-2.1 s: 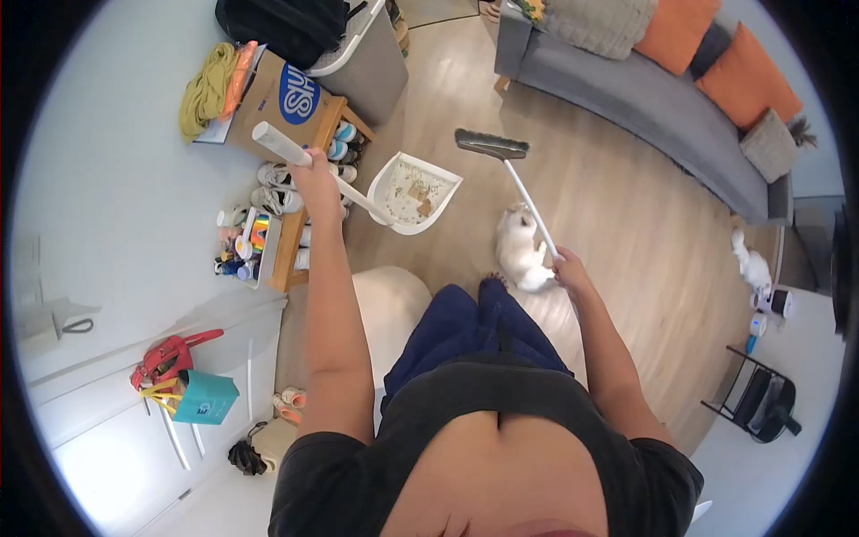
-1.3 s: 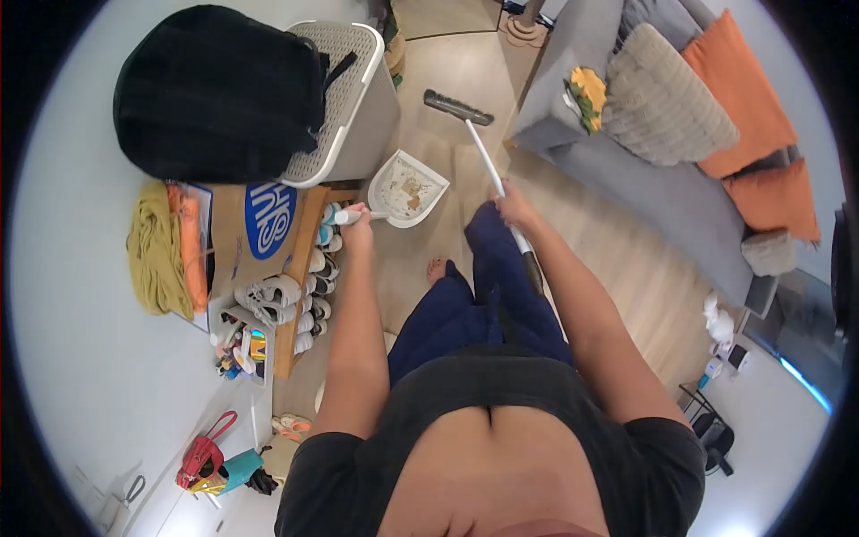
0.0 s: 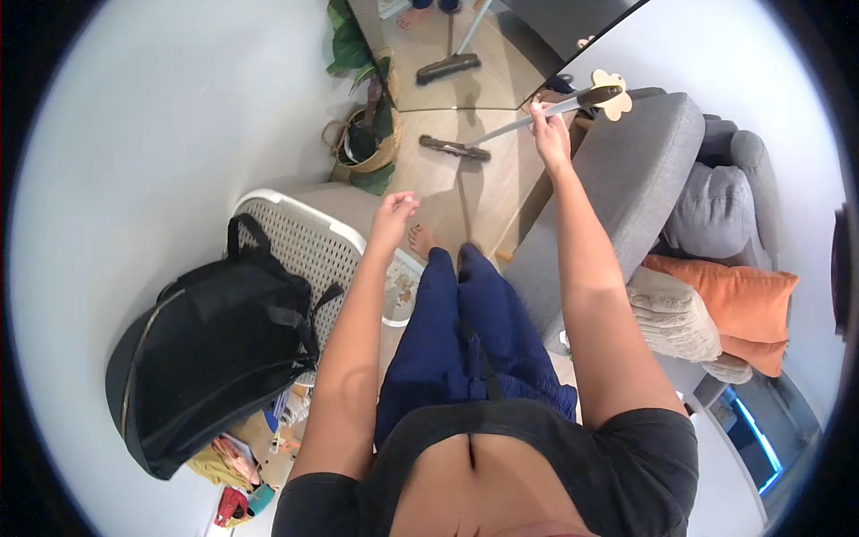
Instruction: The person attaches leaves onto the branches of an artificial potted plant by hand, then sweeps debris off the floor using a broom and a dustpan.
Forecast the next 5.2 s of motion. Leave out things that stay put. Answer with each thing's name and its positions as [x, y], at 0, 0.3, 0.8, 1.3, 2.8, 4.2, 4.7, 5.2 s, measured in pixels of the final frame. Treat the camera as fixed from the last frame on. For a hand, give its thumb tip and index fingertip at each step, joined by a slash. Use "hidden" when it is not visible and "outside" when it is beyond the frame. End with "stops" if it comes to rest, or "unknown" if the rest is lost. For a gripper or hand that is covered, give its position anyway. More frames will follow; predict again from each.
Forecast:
broom with white handle: [510, 128] [517, 101] [500, 85] [517, 78] stops
artificial potted plant: [362, 94] [362, 94] [362, 94] [373, 94] [355, 92] [315, 125] [287, 132] [276, 119]
left hand: [413, 198]/[415, 194] [407, 169]/[409, 169] [366, 122]/[366, 123] [367, 97]/[364, 99] [338, 93]/[326, 96] [336, 129]/[333, 135] [324, 126]/[324, 130] [324, 103]/[328, 106]
right hand: [536, 103]/[536, 105] [550, 64]/[551, 72] [519, 52]/[531, 46] [426, 109]/[428, 102] [363, 36]/[339, 38] [304, 73]/[312, 73] [274, 124]/[285, 109] [288, 131]/[299, 105]

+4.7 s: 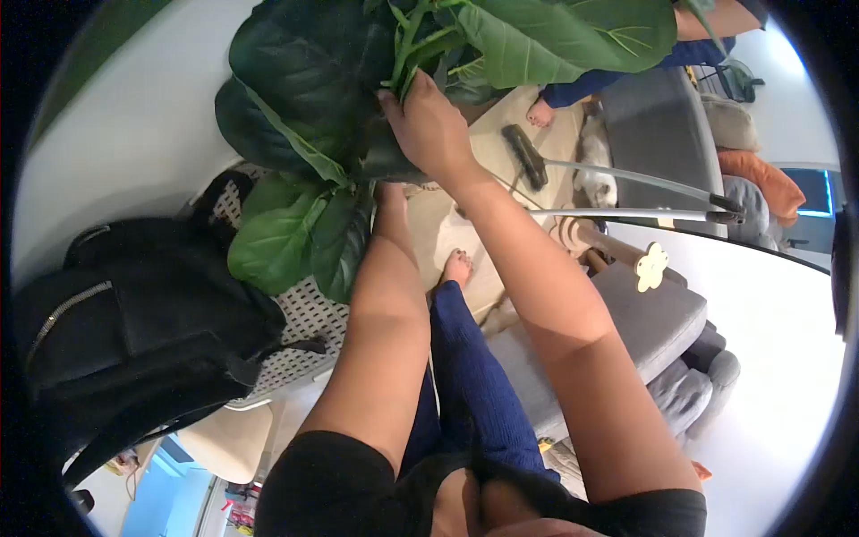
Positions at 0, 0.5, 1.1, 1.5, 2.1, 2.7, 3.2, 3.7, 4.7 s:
artificial potted plant: [369, 107] [392, 88] [414, 73] [414, 73] [368, 148] [386, 110] [389, 103] [368, 117] [418, 206]
loose dark green leaf: hidden hidden [528, 181] [528, 245] [445, 234] [404, 225] [454, 268] [486, 274] [486, 274]
loose green leaf: [366, 193] [366, 193] [366, 193] [366, 193] [366, 193] [366, 193] [448, 235] [462, 265] [462, 265]
left hand: [398, 124]/[390, 126] [427, 105]/[425, 109] [489, 199]/[486, 202] [488, 253]/[485, 258] [408, 169]/[385, 165] [417, 125]/[410, 129] [418, 127]/[408, 126] [415, 153]/[409, 153] [442, 228]/[442, 230]
right hand: [385, 95]/[410, 86] [416, 132]/[444, 104] [561, 250]/[574, 223] [519, 271]/[527, 235] [449, 241]/[447, 237] [407, 214]/[401, 205] [453, 241]/[455, 233] [441, 194]/[445, 187] [478, 238]/[467, 220]

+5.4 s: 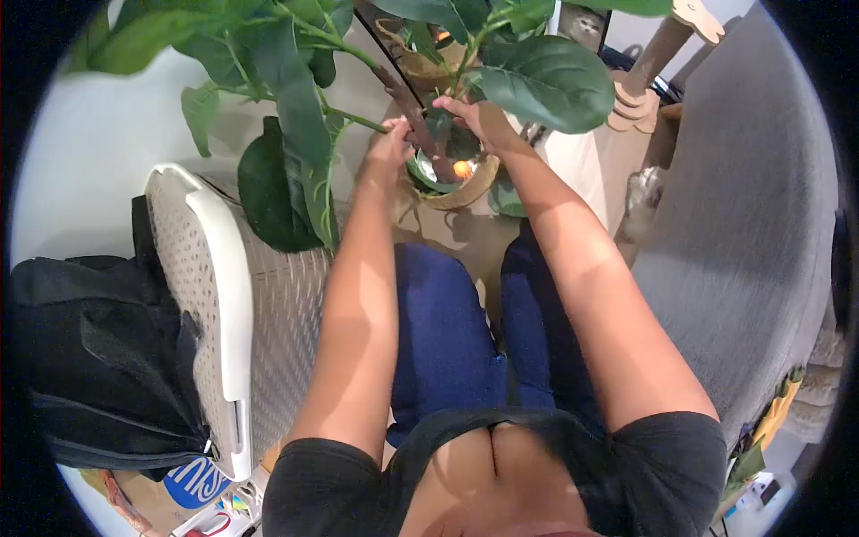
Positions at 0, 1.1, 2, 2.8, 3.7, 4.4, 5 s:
artificial potted plant: [389, 81] [392, 103] [405, 93] [432, 38] [405, 62] [425, 67] [414, 78]
woven basket with handles: [459, 181] [459, 181] [459, 181] [449, 147] hidden [453, 156] [453, 156]
left hand: [408, 121]/[407, 122] [403, 106]/[398, 99] [402, 110]/[404, 107] [431, 65]/[433, 59] [432, 66]/[435, 64] [424, 75]/[423, 73] [420, 65]/[419, 64]
right hand: [445, 97]/[439, 98] [435, 93]/[438, 88] [433, 95]/[434, 91] [490, 125]/[499, 119] [403, 115]/[402, 109] [549, 112]/[548, 110] [449, 133]/[448, 129]

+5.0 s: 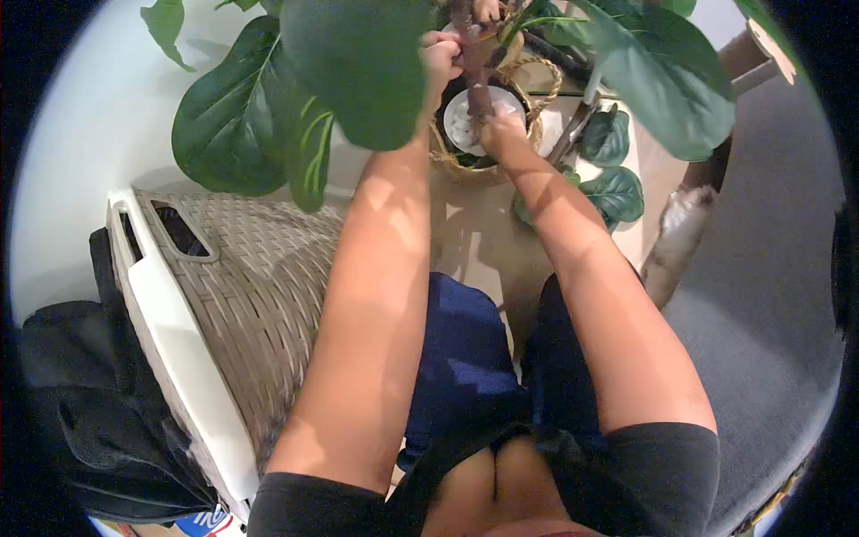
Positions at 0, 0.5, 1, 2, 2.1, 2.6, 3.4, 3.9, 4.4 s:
artificial potted plant: [450, 60] [433, 63] [449, 55] [432, 57] [446, 51] [432, 66] [434, 52] [448, 11] [430, 30]
left hand: [460, 45]/[459, 43] [442, 46]/[444, 41] [444, 52]/[445, 48] [435, 56]/[439, 54] [447, 58]/[450, 56] [446, 93]/[448, 90] [407, 75]/[405, 67] outside outside/[466, 6]
right hand: [481, 128]/[479, 123] [484, 130]/[481, 124] [473, 99]/[485, 77] [462, 116]/[476, 102] [471, 125]/[485, 109] [477, 144]/[484, 127] [659, 90]/[639, 80] [625, 18]/[630, 23] [554, 14]/[568, 10]

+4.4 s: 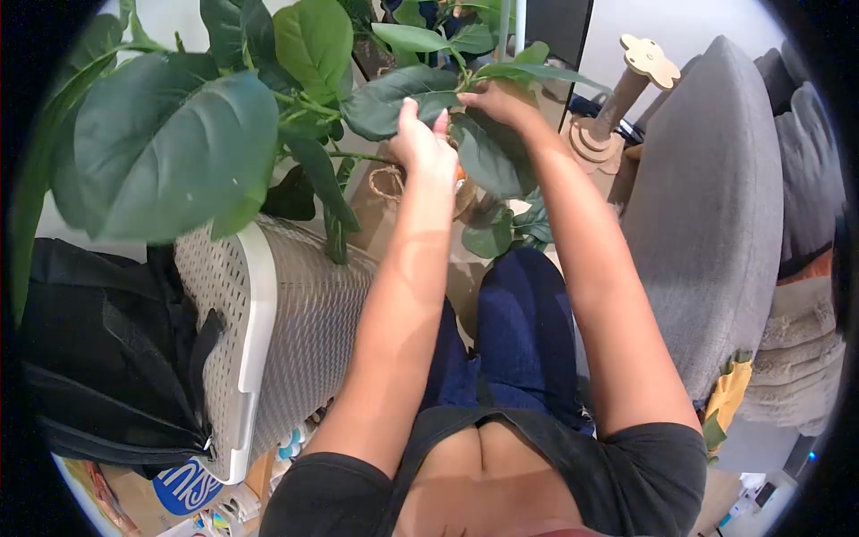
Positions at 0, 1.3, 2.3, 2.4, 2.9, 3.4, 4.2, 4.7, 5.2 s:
artificial potted plant: [389, 114] [381, 123] [343, 124] [346, 123] [369, 74] [371, 63] [394, 79] stops
left hand: [407, 96]/[407, 101] [409, 130]/[410, 137] [357, 173]/[342, 165] [336, 156]/[314, 151] [341, 73]/[357, 70] [359, 80]/[348, 75] [353, 68]/[330, 65] [364, 70]/[348, 66] [364, 68]/[351, 64]
right hand: [459, 96]/[473, 90] [461, 107]/[464, 92] [287, 88]/[316, 64] [296, 90]/[331, 77] [368, 40]/[378, 65] [343, 10]/[352, 3] [371, 72]/[368, 55] [382, 69]/[380, 52] [382, 68]/[380, 52]

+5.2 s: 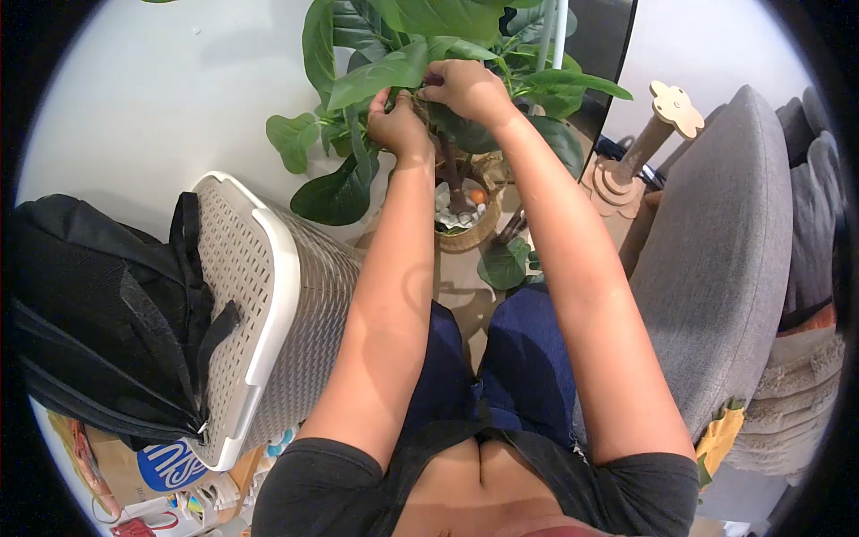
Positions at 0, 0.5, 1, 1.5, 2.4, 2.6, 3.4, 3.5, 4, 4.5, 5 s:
artificial potted plant: [436, 105] [435, 106] [433, 96] [422, 99] [437, 118] [445, 132] [434, 135] stops
loose green leaf: [505, 264] [505, 264] [505, 264] [505, 264] [505, 264] [505, 264] [499, 263] [499, 261] [486, 238] [515, 195] [483, 222]
left hand: [406, 92]/[394, 86] [409, 92]/[391, 82] [432, 95]/[422, 75] [416, 215]/[417, 199] [362, 103]/[370, 86] [366, 102]/[358, 70] [449, 255]/[455, 235] [456, 258]/[458, 238] [456, 247]/[448, 228] [487, 196]/[481, 196] [480, 215]/[452, 182]
right hand: [424, 95]/[424, 79] [424, 95]/[427, 78] [437, 82]/[434, 71] [429, 88]/[425, 74] [442, 119]/[459, 97] [464, 114]/[475, 106] [512, 292]/[499, 279] [514, 291]/[495, 282] [501, 242]/[503, 241] [545, 212]/[546, 200] [497, 210]/[500, 191]

